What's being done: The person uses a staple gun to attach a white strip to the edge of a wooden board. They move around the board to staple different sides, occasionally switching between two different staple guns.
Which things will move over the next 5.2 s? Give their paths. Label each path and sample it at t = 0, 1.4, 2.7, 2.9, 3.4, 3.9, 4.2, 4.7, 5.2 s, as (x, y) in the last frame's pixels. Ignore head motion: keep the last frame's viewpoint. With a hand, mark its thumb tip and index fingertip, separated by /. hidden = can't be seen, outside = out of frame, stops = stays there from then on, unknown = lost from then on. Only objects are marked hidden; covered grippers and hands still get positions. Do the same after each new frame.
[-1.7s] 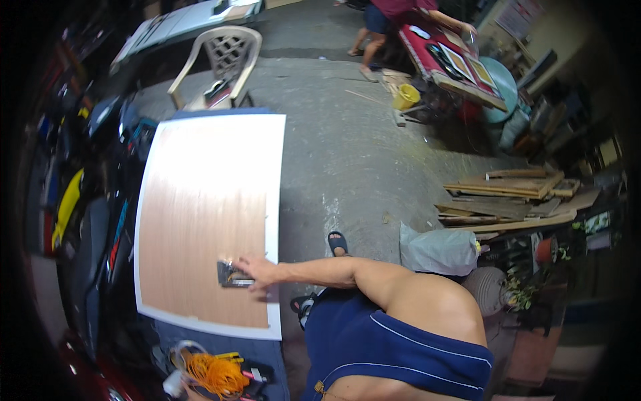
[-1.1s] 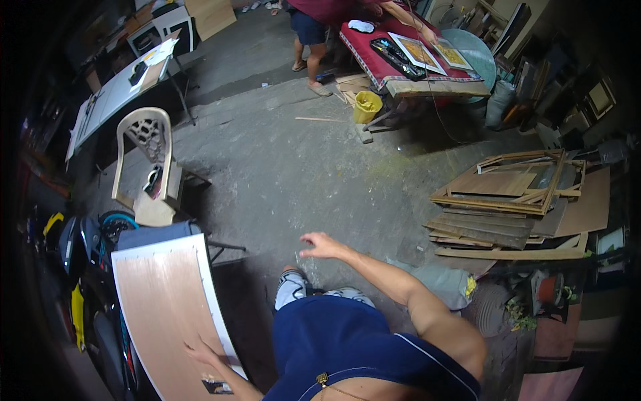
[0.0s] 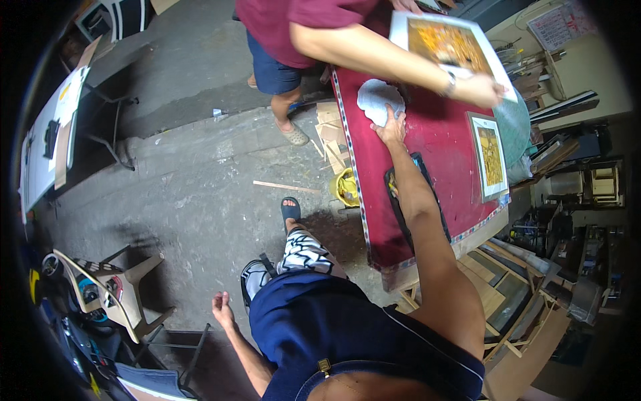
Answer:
dark red staple gun: hidden (335, 134) outside outside outside outside outside hidden hidden
left hand: (228, 292)/(224, 293) (291, 328)/(292, 330) outside outside outside outside outside outside outside
right hand: (378, 127)/(390, 107) (325, 113)/(327, 112) outside outside outside outside outside unknown

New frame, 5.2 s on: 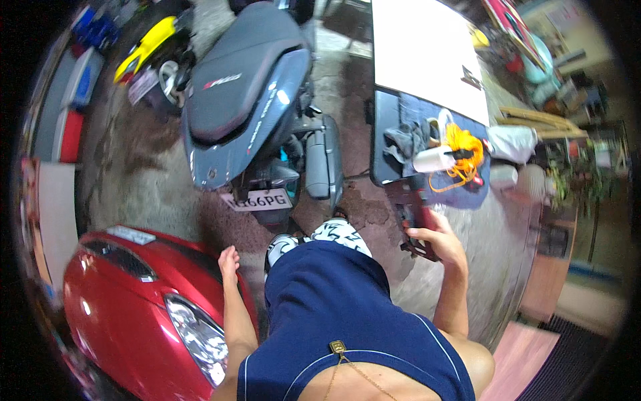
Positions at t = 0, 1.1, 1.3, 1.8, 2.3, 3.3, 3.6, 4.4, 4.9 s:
dark red staple gun: (413, 216) (472, 147) (462, 144) (469, 150) stops
yellow scooter with black seat: (155, 45) (155, 45) (155, 45) (155, 45) (155, 45) (155, 45) (146, 46) (147, 22) (152, 26)
left hand: (235, 248)/(235, 248) (277, 266)/(272, 266) (280, 277)/(277, 278) (251, 269)/(250, 270) (196, 264)/(199, 264) (112, 157)/(114, 160) (101, 126)/(102, 130) (123, 17)/(123, 18) (133, 16)/(130, 15)
right hand: (412, 233)/(409, 211) (454, 148)/(470, 142) (451, 147)/(464, 143) (452, 180)/(460, 181) (277, 239)/(287, 237) (165, 112)/(168, 118) (151, 87)/(152, 94) (152, 76)/(151, 96) (144, 73)/(144, 87)

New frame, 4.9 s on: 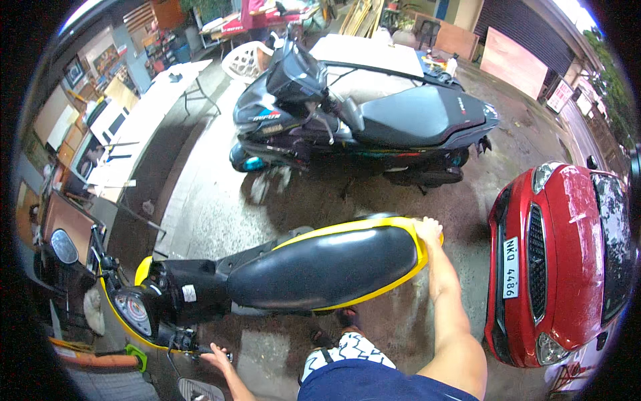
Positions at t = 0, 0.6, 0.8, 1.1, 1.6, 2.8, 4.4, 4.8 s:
yellow scooter with black seat: (285, 276) (304, 271) stops
left hand: (211, 343)/(199, 353) (366, 267)/(344, 262) (429, 222)/(418, 204) (471, 194)/(463, 179) (500, 150)/(496, 147) (445, 104)/(444, 107) (451, 98)/(453, 97) (450, 95)/(453, 100)
right hand: (414, 221)/(425, 222) (440, 240)/(436, 237) (469, 245)/(466, 246) (488, 232)/(485, 236) (507, 187)/(506, 192) (443, 69)/(440, 75) (439, 65)/(435, 69) (455, 84)/(450, 78)

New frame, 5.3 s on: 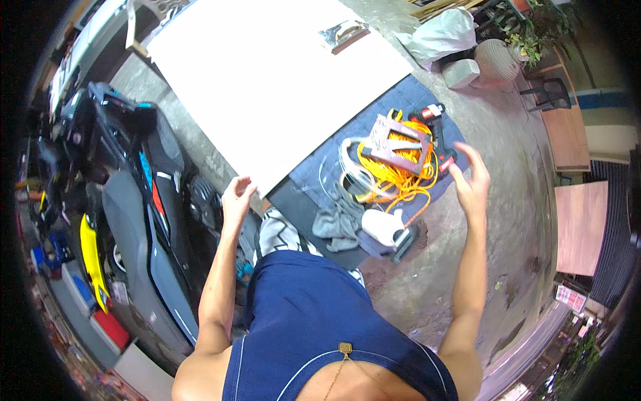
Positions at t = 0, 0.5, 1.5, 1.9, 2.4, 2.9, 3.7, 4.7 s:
dark red staple gun: (399, 143) (399, 143) (426, 117) (445, 74) (446, 81) (424, 89) (419, 84) (393, 108)
black and red cordless drill: (437, 132) (437, 132) (437, 132) (437, 132) (439, 136) (429, 120) stops
left hand: (254, 185)/(249, 179) (235, 113)/(233, 105) (384, 97)/(386, 67) (391, 110)/(394, 74) (429, 140)/(426, 117) (402, 99)/(396, 72) (399, 93)/(394, 64) (368, 103)/(370, 83)
right hand: (455, 166)/(459, 146) (440, 101)/(443, 101) (428, 129)/(424, 126) (446, 79)/(444, 81) (451, 91)/(448, 90) (435, 101)/(433, 101) (429, 94)/(432, 96) (398, 120)/(402, 124)

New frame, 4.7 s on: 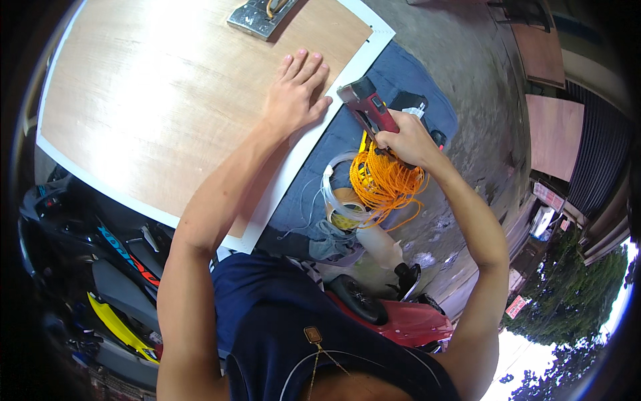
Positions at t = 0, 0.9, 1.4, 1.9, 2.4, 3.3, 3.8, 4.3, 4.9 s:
dark red staple gun: (370, 112) (370, 103) (371, 102) (357, 139) (340, 148) (321, 203) (428, 112) (313, 202) (312, 196)
left hand: (329, 97)/(327, 66) (328, 96)/(326, 69) (327, 96)/(327, 70) (303, 146)/(292, 88) unknown
right hand: (380, 136)/(383, 133) (386, 124)/(389, 116) (390, 122)/(392, 114) (373, 167)/(373, 153) (354, 171)/(356, 160) (338, 236)/(334, 207) (408, 177)/(418, 115) (326, 232)/(324, 207) (326, 222)/(323, 200)

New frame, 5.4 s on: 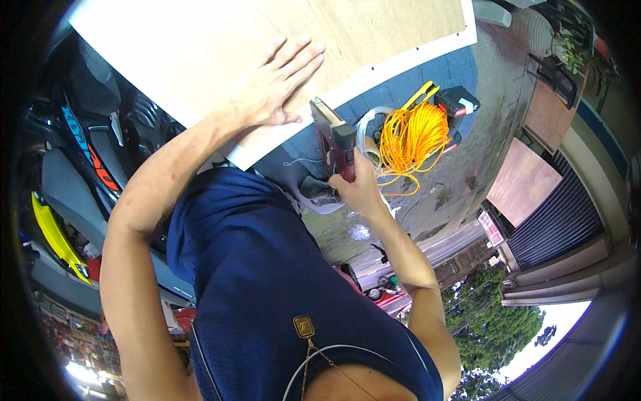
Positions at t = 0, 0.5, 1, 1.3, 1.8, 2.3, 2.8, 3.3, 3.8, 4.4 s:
dark red staple gun: (335, 142) (341, 142) (342, 137) (341, 135) (321, 161) (313, 151) (312, 168) (284, 166) (287, 157) outside
right hand: (335, 180)/(336, 154) (345, 174)/(347, 149) (346, 165)/(354, 152) (349, 163)/(355, 153) (328, 197)/(331, 166) (319, 180)/(321, 161) (314, 202)/(316, 180) (287, 196)/(291, 178) (279, 193)/(296, 166) outside

